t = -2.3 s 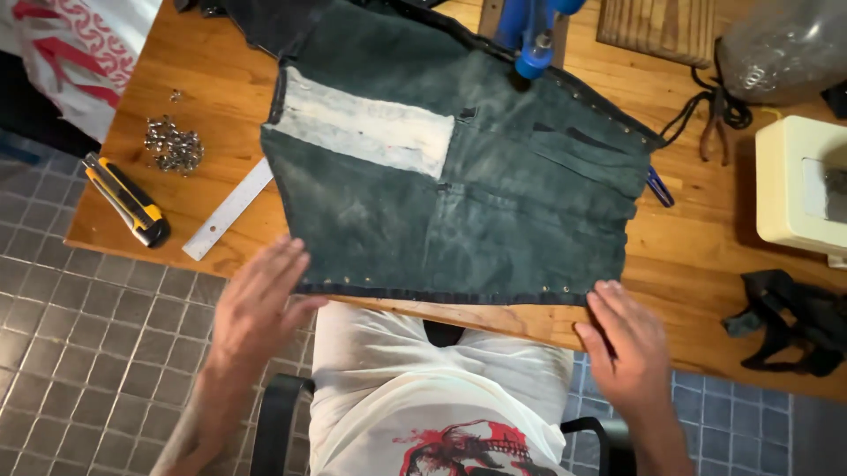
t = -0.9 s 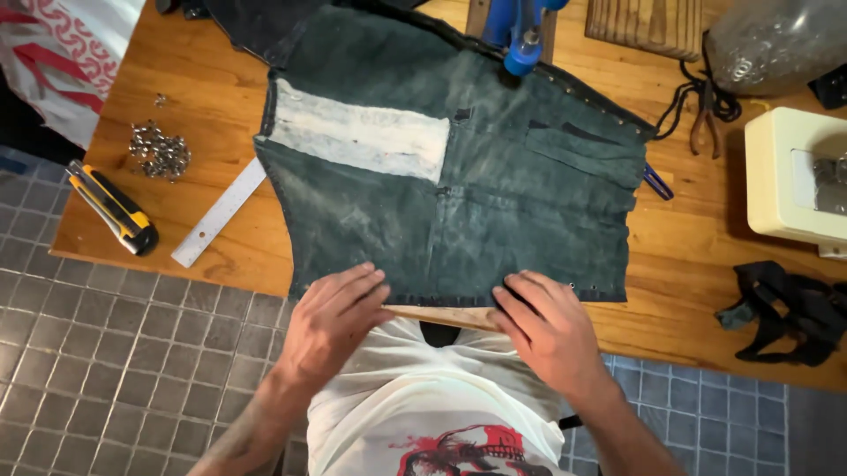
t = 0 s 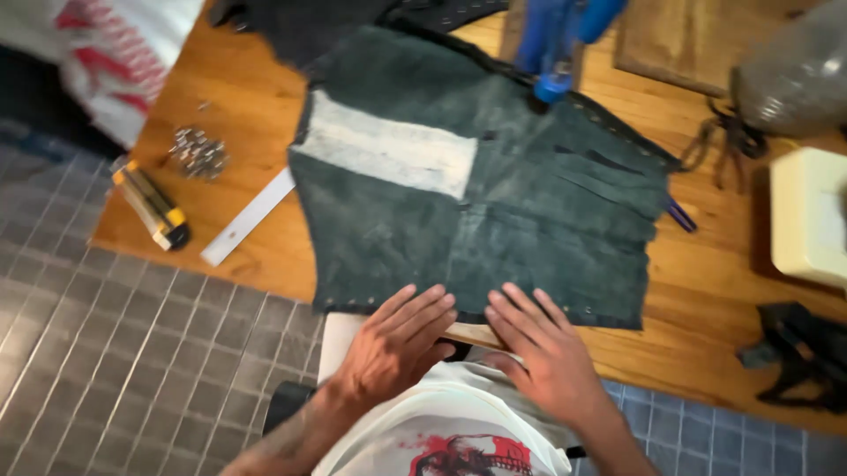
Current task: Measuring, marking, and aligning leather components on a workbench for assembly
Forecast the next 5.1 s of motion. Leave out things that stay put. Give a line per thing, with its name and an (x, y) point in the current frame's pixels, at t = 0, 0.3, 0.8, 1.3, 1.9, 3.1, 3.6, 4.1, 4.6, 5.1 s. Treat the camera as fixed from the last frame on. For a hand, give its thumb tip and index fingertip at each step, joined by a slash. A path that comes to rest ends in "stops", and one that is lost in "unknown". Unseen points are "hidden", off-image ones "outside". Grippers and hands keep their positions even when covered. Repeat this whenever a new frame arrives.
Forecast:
steel ruler: (254, 213) (267, 187) (249, 173) (480, 262) (519, 303) (505, 285) (663, 304) (492, 350) (482, 312) (471, 310)
left hand: (448, 346)/(450, 312) (276, 226)/(254, 201) (207, 213)/(215, 208) (348, 289)/(355, 298) (364, 232)/(387, 201) (370, 291)/(353, 269) (513, 373)/(525, 327) (421, 347)/(409, 364) (428, 339)/(425, 311) (421, 331)/(413, 307)
right hand: (486, 357)/(486, 312) (486, 344)/(487, 313) (486, 336)/(484, 304) (506, 332)/(522, 315) (545, 316)/(533, 303) (564, 315)/(563, 305) (642, 326)/(664, 340) (515, 364)/(503, 346) (517, 329)/(498, 312) (507, 324)/(484, 310)

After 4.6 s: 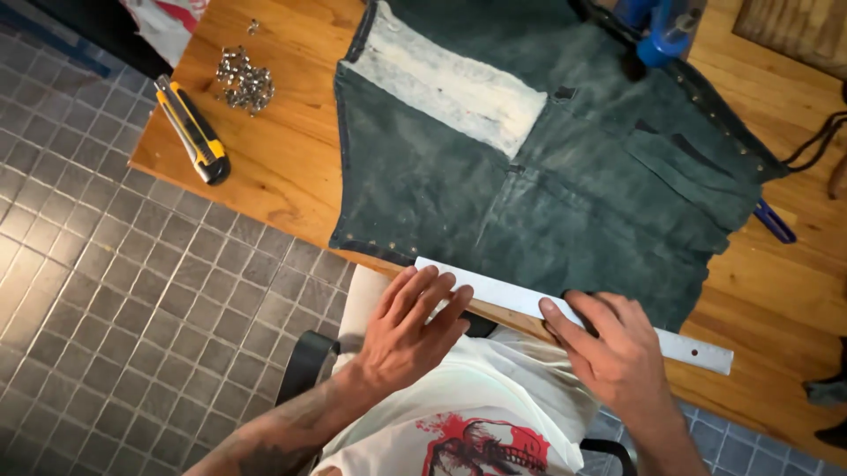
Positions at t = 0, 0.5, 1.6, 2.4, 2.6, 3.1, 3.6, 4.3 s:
steel ruler: (532, 304) (519, 300) (549, 304) (547, 302) (544, 303) (533, 298) (558, 306) (547, 305)
blue pen: (774, 222) (774, 222) (774, 222) (774, 222) (774, 222) (774, 222) (779, 215) (618, 262)
left hand: (466, 321)/(468, 292) (458, 309)/(454, 284) (483, 303)/(473, 274) (503, 316)/(526, 291) (505, 332)/(522, 291) (512, 307)/(547, 297) (512, 303)/(540, 293) (517, 300)/(534, 292)
right hand: (563, 325)/(546, 304) (553, 318)/(530, 299) (612, 332)/(611, 320) (615, 327)/(605, 314) (626, 335)/(605, 316) (618, 327)/(616, 322) (771, 218)/(780, 205) (615, 287)/(596, 270)

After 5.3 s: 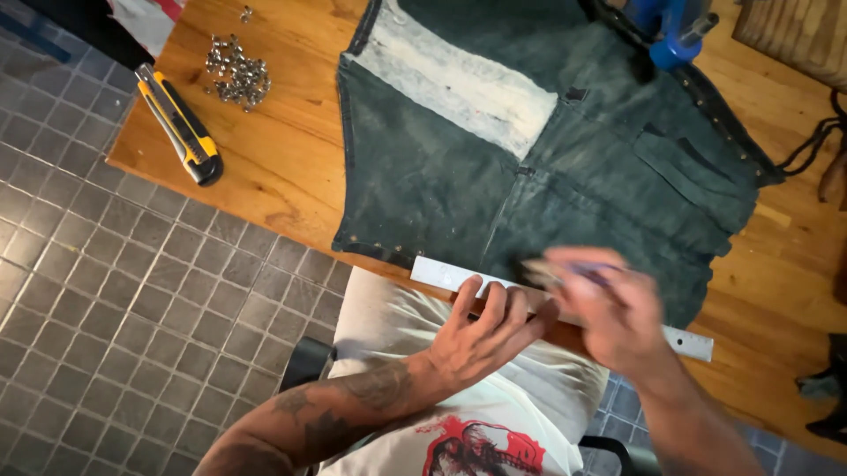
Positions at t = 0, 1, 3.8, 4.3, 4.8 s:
steel ruler: (540, 301) (529, 306) (582, 314) (583, 299) (594, 182)
green leather panel with white patch: (536, 165) (536, 165) (536, 165) (543, 168) (529, 92)
blue pen: (580, 272) (473, 238) hidden hidden hidden
wooden board: (794, 37) (794, 37) outside hidden hidden
left hand: (523, 315)/(541, 302) (526, 317)/(550, 300) (544, 296)/(535, 289) (540, 289)/(525, 284) (573, 203)/(559, 193)
right hand: (574, 280)/(554, 266) (459, 252)/(456, 250) (781, 8)/outside unknown

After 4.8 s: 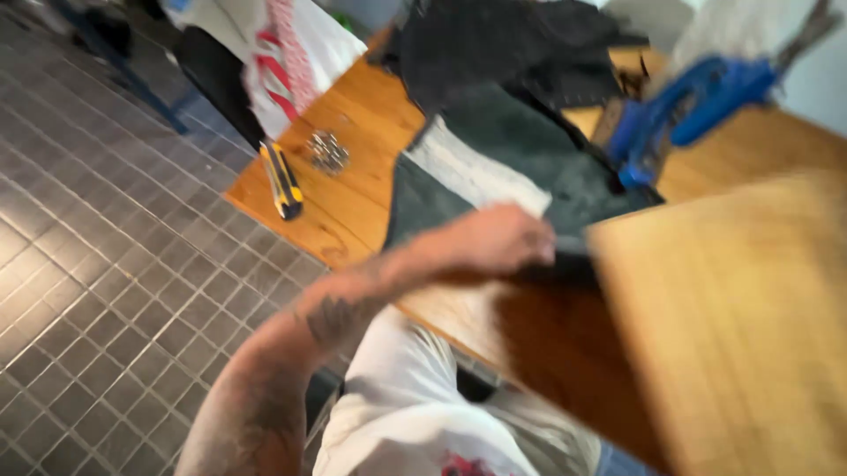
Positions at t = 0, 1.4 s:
steel ruler: (569, 246) (542, 357)
green leather panel with white patch: (529, 185) (536, 236)
left hand: (552, 258)/(545, 253) (522, 353)/(524, 332)

